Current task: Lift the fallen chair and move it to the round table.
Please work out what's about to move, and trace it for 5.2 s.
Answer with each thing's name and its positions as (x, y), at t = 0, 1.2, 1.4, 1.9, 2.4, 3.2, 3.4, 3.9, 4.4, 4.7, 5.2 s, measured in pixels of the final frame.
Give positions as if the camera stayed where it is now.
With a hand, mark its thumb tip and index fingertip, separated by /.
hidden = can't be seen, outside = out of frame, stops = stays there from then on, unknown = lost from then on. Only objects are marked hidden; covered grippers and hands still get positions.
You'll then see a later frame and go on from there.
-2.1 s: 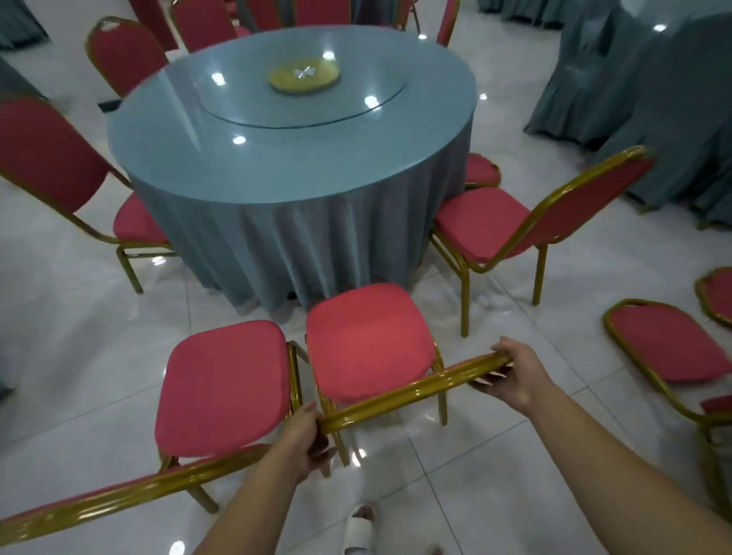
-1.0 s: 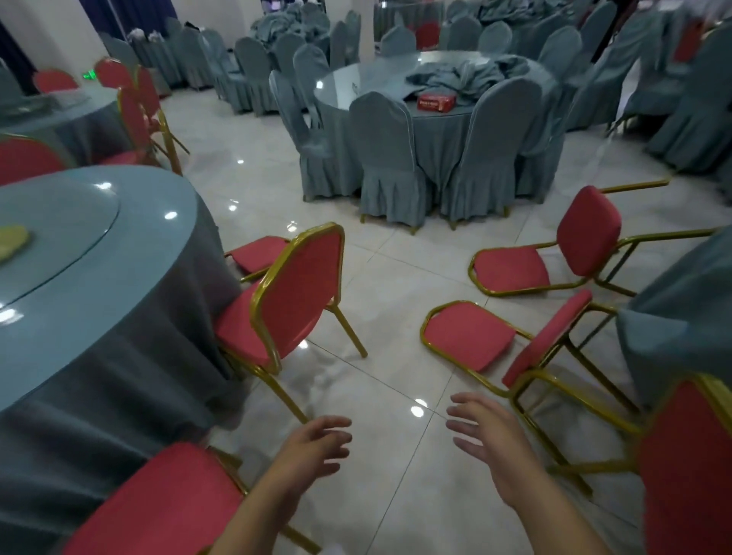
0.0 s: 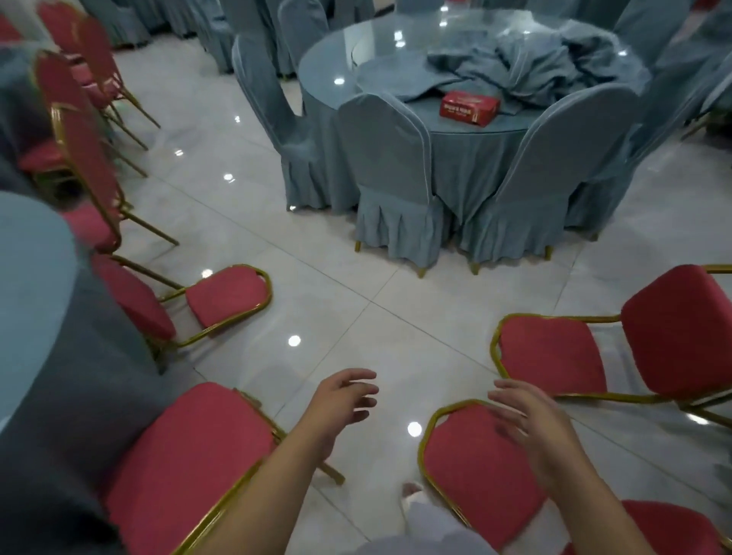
red chair with gold frame: (194, 300) (194, 300) (194, 300) (194, 300) (202, 311) (202, 264) (209, 261) (181, 295) (181, 295) (181, 295) hidden
left hand: (371, 389)/(377, 379) (200, 226)/(201, 226) (212, 238)/(215, 240) (242, 245)/(245, 246) (241, 305)/(252, 313) (226, 222)/(238, 224) (227, 204)/(235, 206) (243, 173)/(245, 182) (289, 220)/(290, 224) (382, 264)/(381, 267) (431, 278)/(429, 280)
right hand: (503, 397)/(492, 388) (247, 152)/(244, 156) (229, 157)/(228, 160) (248, 197)/(254, 199) (228, 262)/(234, 266) (211, 169)/(214, 169) (204, 150)/(206, 146) (215, 143)/(223, 149) (253, 187)/(255, 190) (301, 234)/(304, 237) (349, 316)/(353, 318)

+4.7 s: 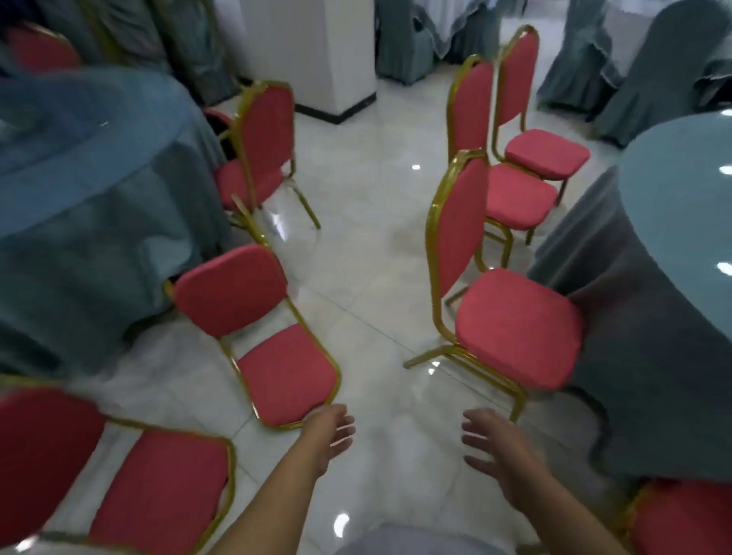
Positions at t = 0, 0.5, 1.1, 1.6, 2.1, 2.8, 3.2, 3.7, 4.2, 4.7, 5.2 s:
red chair with gold frame: (263, 338) (263, 338) (263, 338) (279, 363) (262, 359) (248, 295) (214, 280) stops
red chair with gold frame: (114, 475) (114, 475) (114, 475) (114, 475) (114, 475) (114, 475) (114, 475) (114, 475) (114, 475) (114, 475) (136, 485)
left hand: (346, 410)/(349, 414) (286, 403)/(289, 409) (268, 409)/(269, 409) (263, 409)/(265, 414) (232, 408)/(237, 412) (226, 344)/(236, 347) (191, 309)/(196, 309) (162, 423)/(168, 424) (84, 500)/(91, 499) (129, 505)/(139, 502) (154, 550)/outside
right hand: (466, 415)/(462, 418) (383, 318)/(380, 323) (344, 339)/(351, 339) (320, 364)/(324, 369) (320, 346)/(317, 342) (315, 230)/(315, 234) (282, 246)/(280, 255) (213, 296)/(214, 304) (108, 347)/(112, 353) (132, 377)/(138, 381) (172, 443)/(194, 427)

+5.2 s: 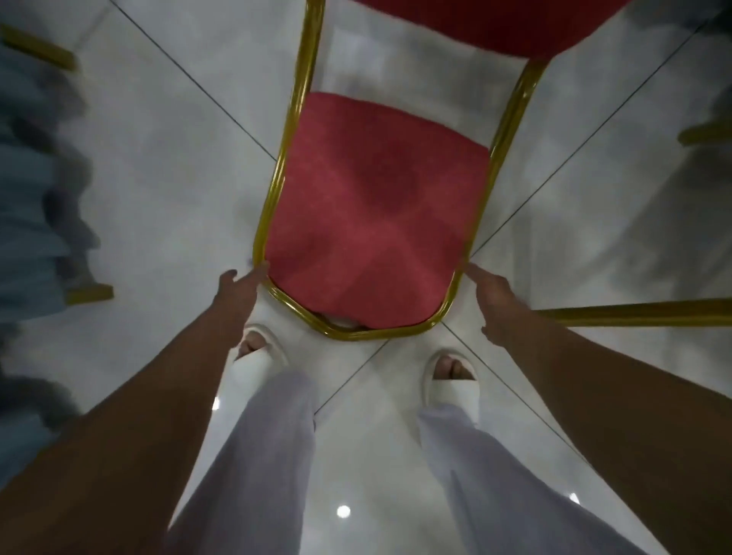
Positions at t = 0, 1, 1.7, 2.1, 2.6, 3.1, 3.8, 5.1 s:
red chair with gold frame: (383, 189) hidden outside outside outside outside hidden hidden

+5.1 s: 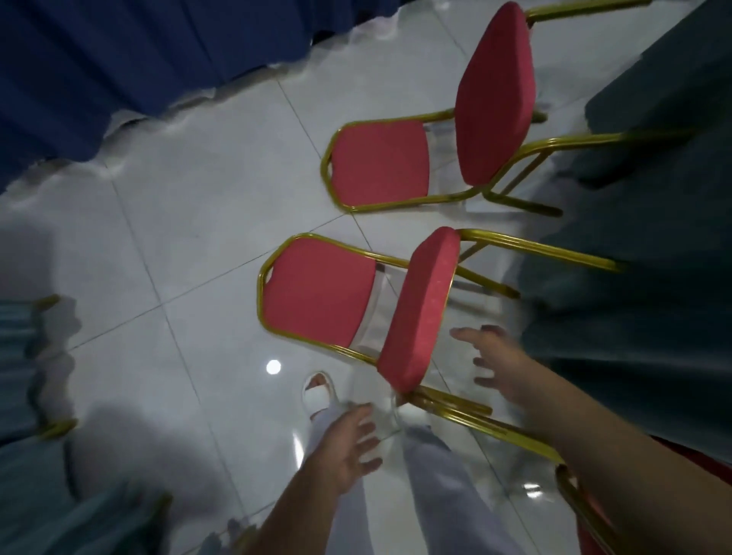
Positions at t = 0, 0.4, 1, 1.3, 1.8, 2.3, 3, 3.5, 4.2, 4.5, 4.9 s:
red chair with gold frame: (372, 303) (393, 303) (321, 264) (225, 205) (272, 215) (451, 197) stops
left hand: (377, 405)/(373, 415) (384, 353)/(402, 376) (319, 322)/(328, 321) (223, 270)/(230, 263) (272, 281)/(270, 290) (359, 366)/(369, 375) (188, 286)/(200, 272) outside outside outside outside
right hand: (445, 329)/(474, 325) (411, 291)/(424, 287) (325, 248)/(332, 236) (243, 187)/(243, 173) (346, 235)/(343, 227) (530, 269)/(523, 264) (337, 171)/(327, 162) outside outside outside outside

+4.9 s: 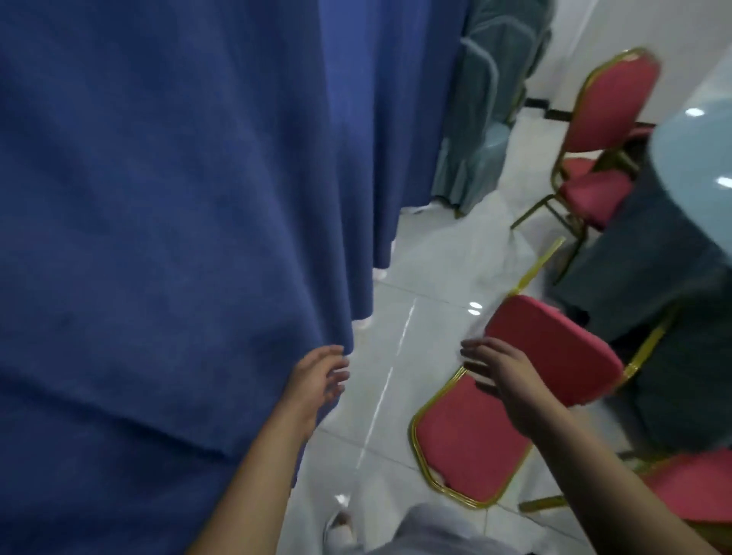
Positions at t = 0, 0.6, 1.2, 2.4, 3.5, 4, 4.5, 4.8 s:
red chair with gold frame: (515, 389) (515, 389) (515, 389) (515, 389) hidden (498, 380) (422, 440) (407, 439)
left hand: (340, 360)/(345, 351) (429, 240)/(435, 241) (502, 200)/(506, 203) (617, 244)/(615, 251) unknown
right hand: (469, 352)/(458, 347) (488, 226)/(481, 226) (551, 220)/(546, 221) (587, 283)/(585, 288) unknown

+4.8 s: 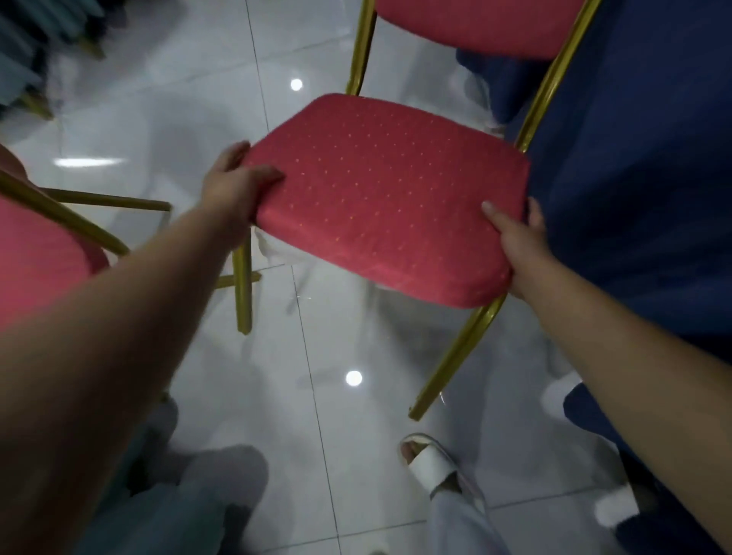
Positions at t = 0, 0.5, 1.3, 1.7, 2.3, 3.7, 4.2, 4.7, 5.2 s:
red chair with gold frame: (400, 177) (372, 220) outside outside outside hidden hidden hidden hidden
left hand: (278, 169)/(250, 141) (302, 298)/(288, 296) outside outside unknown
right hand: (483, 203)/(507, 195) (445, 268)/(484, 253) outside unknown

